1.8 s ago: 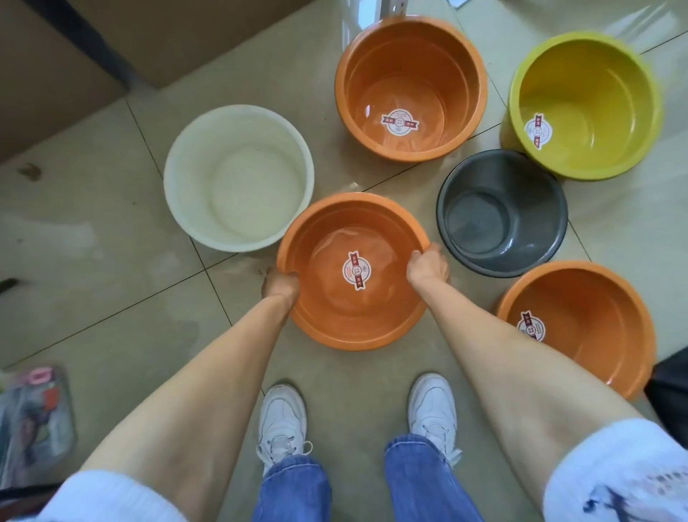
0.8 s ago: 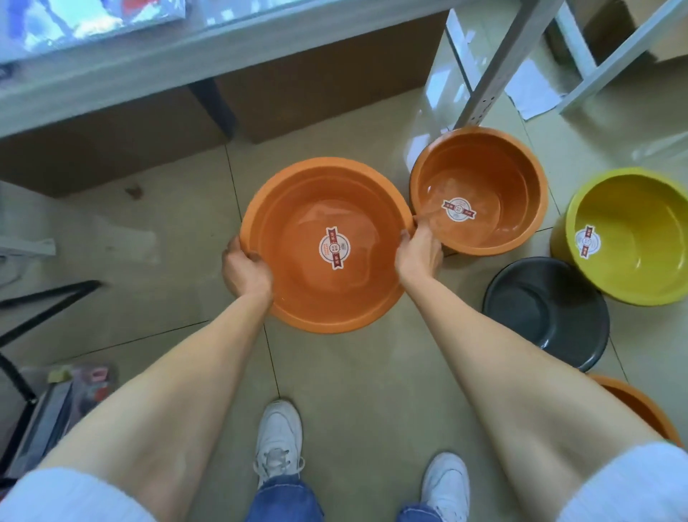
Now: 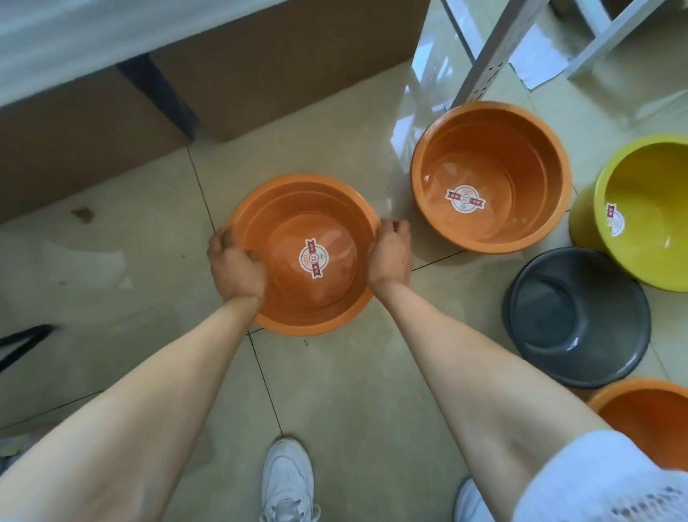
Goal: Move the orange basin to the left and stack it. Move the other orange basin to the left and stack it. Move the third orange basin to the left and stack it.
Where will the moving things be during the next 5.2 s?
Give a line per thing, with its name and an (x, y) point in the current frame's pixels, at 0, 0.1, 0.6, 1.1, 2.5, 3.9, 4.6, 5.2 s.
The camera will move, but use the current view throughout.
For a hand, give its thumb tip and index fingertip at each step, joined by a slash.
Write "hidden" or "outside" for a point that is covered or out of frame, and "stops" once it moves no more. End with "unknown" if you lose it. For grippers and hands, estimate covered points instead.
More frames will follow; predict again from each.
orange plastic basin: (648, 424) (648, 424) (648, 424) (648, 424) (579, 327) (301, 244) stops
orange plastic basin: (491, 178) (491, 178) (491, 178) (491, 178) (491, 178) (491, 178) (482, 182) (465, 173)
left hand: (242, 252)/(232, 228) (279, 252)/(279, 227) (499, 320)/(496, 306) (620, 436)/(593, 401) (495, 265)/(475, 248) (333, 225)/(331, 214) (426, 167)/(411, 174) (380, 160)/(382, 170)
right hand: (384, 242)/(383, 228) (385, 244)/(383, 231) (546, 329)/(534, 325) outside outside (430, 227)/(433, 225) (579, 166)/(569, 182) (595, 158)/(580, 167)

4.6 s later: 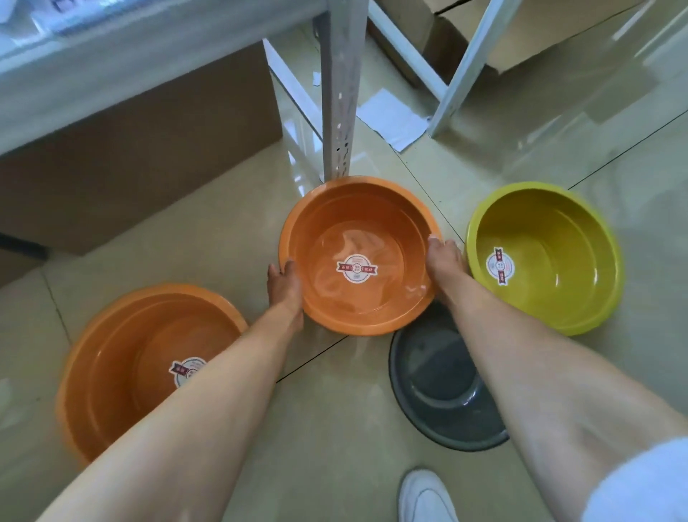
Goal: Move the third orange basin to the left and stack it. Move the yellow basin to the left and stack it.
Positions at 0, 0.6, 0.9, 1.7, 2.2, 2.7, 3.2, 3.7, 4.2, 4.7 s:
orange plastic basin: (361, 256) (327, 260) (220, 313) (190, 365) (169, 351) stops
yellow plastic basin: (544, 257) (544, 257) (544, 257) (544, 257) (544, 257) (544, 257) (539, 258) (558, 238) (437, 243) (152, 358)
left hand: (289, 258)/(284, 262) (207, 278)/(217, 285) (30, 383)/(61, 376) (63, 440)/(50, 423) (259, 344)/(273, 330) (471, 271)/(459, 266) (493, 235)/(459, 219) (488, 215)/(477, 218) (322, 253)/(322, 263) outside
right hand: (439, 233)/(441, 245) (430, 240)/(425, 245) (326, 277)/(326, 282) (246, 350)/(253, 340) (325, 316)/(322, 320) (528, 285)/(510, 290) (616, 277)/(638, 287) (654, 268)/(643, 276) (579, 221)/(553, 248) (271, 289)/(281, 304)

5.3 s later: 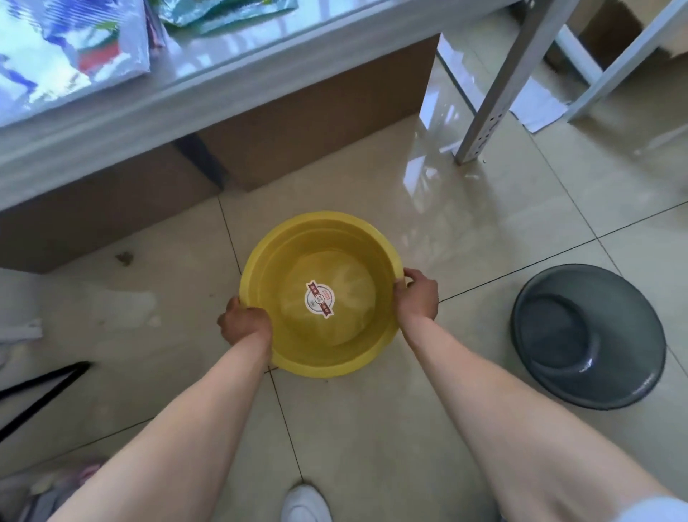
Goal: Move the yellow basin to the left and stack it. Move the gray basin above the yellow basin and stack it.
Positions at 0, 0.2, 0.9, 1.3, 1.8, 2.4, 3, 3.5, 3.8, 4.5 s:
yellow plastic basin: (321, 294) (320, 295) (320, 295) (320, 295) (320, 295) (320, 295) (320, 295) (324, 292) (312, 299) (157, 331)
gray translucent basin: (588, 336) (588, 336) (588, 336) (586, 334) (598, 297) (368, 262) (320, 289) (323, 293) (309, 301) (154, 333)
left hand: (246, 315)/(244, 299) (293, 281)/(291, 263) (543, 291)/(520, 280) (532, 295)/(512, 297) (516, 253)/(509, 272) (280, 254)/(289, 273) (259, 306)/(255, 302) (277, 309)/(257, 322) (258, 326)/(243, 333) (96, 373)/(87, 379)
right hand: (402, 277)/(404, 271) (424, 269)/(424, 270) (638, 302)/(619, 312) (672, 355)/(656, 366) outside/(667, 314) (458, 225)/(446, 241) (380, 259)/(382, 261) (379, 267)/(395, 280) (368, 272)/(377, 286) (213, 297)/(231, 306)

